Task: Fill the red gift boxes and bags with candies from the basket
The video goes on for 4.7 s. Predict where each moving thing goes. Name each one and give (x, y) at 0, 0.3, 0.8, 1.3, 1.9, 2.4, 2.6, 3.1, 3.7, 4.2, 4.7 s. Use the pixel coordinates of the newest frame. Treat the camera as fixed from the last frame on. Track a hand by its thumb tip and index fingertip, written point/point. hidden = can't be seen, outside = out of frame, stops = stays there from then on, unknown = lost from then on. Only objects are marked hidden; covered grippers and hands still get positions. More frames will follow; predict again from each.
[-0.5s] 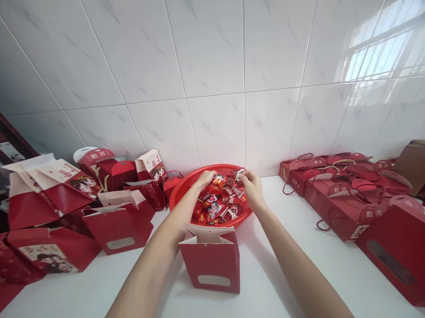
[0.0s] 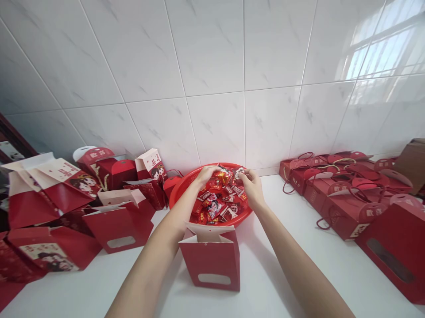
red gift box with window: (212, 260) (212, 260) (212, 260) (218, 257) (221, 257) (222, 255) (222, 255) (221, 256) (218, 255) (219, 258) (219, 259)
handful of wrapped candies: (240, 174) (238, 175) (225, 169) (215, 205) (213, 211) (213, 207) (216, 207) (221, 216) (220, 218) (209, 221) (217, 222)
right hand: (239, 173)/(239, 175) (237, 173)/(237, 175) (235, 169)/(234, 169) (213, 211)/(203, 222) (217, 218)/(213, 230) (221, 213)/(209, 224) (224, 213)/(213, 227) (231, 210)/(211, 225) (237, 212)/(214, 229) (223, 214)/(205, 229) (240, 216)/(228, 232)

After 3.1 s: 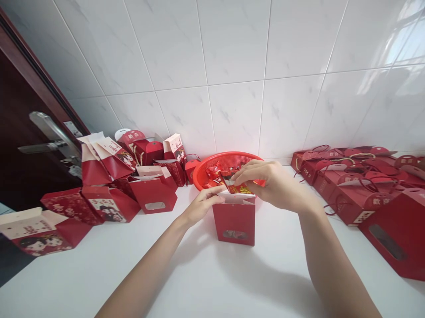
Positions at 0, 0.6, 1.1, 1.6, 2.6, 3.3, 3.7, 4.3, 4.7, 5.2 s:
handful of wrapped candies: (239, 185) (238, 187) (229, 188) (234, 191) (224, 194) hidden hidden hidden hidden hidden
left hand: (227, 198)/(235, 190) (220, 198)/(225, 197) (224, 211)/(233, 192) (227, 213)/(235, 185) (228, 212)/(236, 195) (226, 211)/(235, 191) (230, 204)/(236, 193) (227, 196)/(231, 191) (226, 199)/(230, 194) (229, 194)/(229, 188)
right hand: (248, 181)/(231, 190) (252, 184)/(233, 194) (240, 185)/(226, 193) (253, 189)/(243, 199) (242, 195)/(234, 206) (245, 203)/(240, 214) (244, 186)/(235, 187) (242, 183)/(249, 194) (248, 189)/(256, 192) (244, 195)/(247, 198)

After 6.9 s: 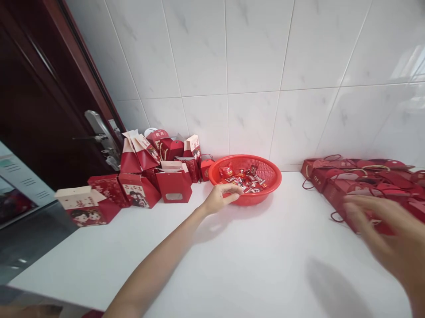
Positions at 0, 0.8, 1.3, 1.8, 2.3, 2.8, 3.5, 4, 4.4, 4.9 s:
red gift box with window: (175, 185) (176, 185) (177, 184) (210, 214) (245, 230) (241, 232) stops
left hand: (240, 195)/(242, 193) (168, 168)/(168, 170) (170, 171)/(171, 173) (208, 187)/(208, 184) (244, 207)/(250, 205) (239, 195)/(248, 184) (241, 177)/(243, 168) (237, 176)/(246, 167) (241, 197)/(244, 190) (246, 177)/(248, 181)
right hand: (351, 216)/(342, 211) (280, 229)/(277, 237) (272, 234)/(271, 244) (263, 239)/(258, 216) (257, 240)/(254, 217) (272, 219)/(265, 210) (262, 171)/(258, 172) (250, 182)/(249, 177) (252, 182)/(253, 172) (254, 180)/(251, 173)

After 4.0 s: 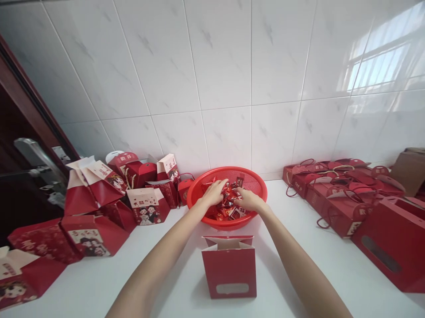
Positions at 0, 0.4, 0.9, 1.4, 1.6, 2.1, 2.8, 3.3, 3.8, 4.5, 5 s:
handful of wrapped candies: hidden hidden (236, 191) (235, 193) (236, 194) (235, 193) (238, 188) (239, 186) (241, 184) (241, 183) (245, 180)
left hand: (222, 195)/(229, 183) (228, 219)/(231, 209) (231, 195)/(233, 199) (230, 198)/(238, 196) (231, 212)/(236, 208) (227, 213)/(227, 213) (233, 181)/(236, 184) (215, 215)/(217, 204) (223, 202)/(225, 197) (228, 189)/(229, 189) (220, 195)/(220, 197)
right hand: (236, 200)/(234, 194) (237, 199)/(237, 188) (239, 197)/(235, 190) (239, 195)/(236, 195) (237, 196)/(235, 196) (237, 200)/(235, 195) (233, 192)/(232, 186) (236, 188)/(238, 182) (238, 182)/(242, 177) (238, 177)/(242, 178) (246, 171)/(245, 176)

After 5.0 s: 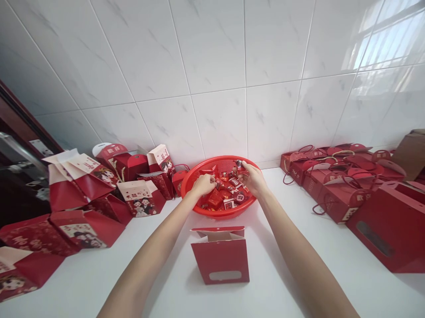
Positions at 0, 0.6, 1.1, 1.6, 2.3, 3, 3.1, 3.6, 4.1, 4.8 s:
handful of wrapped candies: (239, 170) (244, 168) (243, 168) (242, 167) (241, 167) (241, 167) (241, 167) (229, 167) (232, 171) (234, 171)
left hand: (214, 185)/(215, 187) (229, 187)/(236, 185) unknown

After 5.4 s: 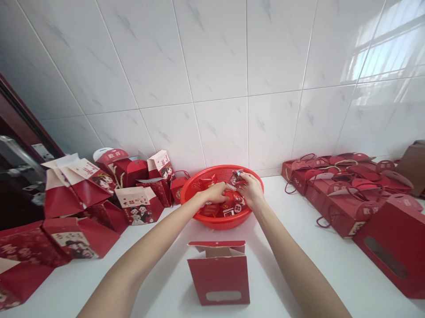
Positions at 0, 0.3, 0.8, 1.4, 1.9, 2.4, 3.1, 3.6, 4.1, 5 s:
handful of wrapped candies: (237, 179) (238, 178) (241, 180) (245, 178) (238, 179) (245, 168) (227, 175) (221, 178) stops
left hand: (229, 200)/(235, 196) (235, 198)/(241, 200) (230, 189)/(237, 187) (229, 173)/(228, 165) (229, 166)/(229, 168) (224, 170)/(220, 157) (217, 187)/(220, 172) (216, 186)/(218, 174) (206, 185)/(218, 169) (207, 185)/(209, 162)
right hand: (238, 173)/(242, 175) (239, 173)/(242, 175) (242, 173)/(246, 174) (249, 170)/(250, 173) (242, 172)/(243, 172) (250, 163)/(252, 164) (232, 168)/(235, 168) (221, 171)/(226, 171) (226, 170)/(233, 172) (228, 171)/(234, 170)

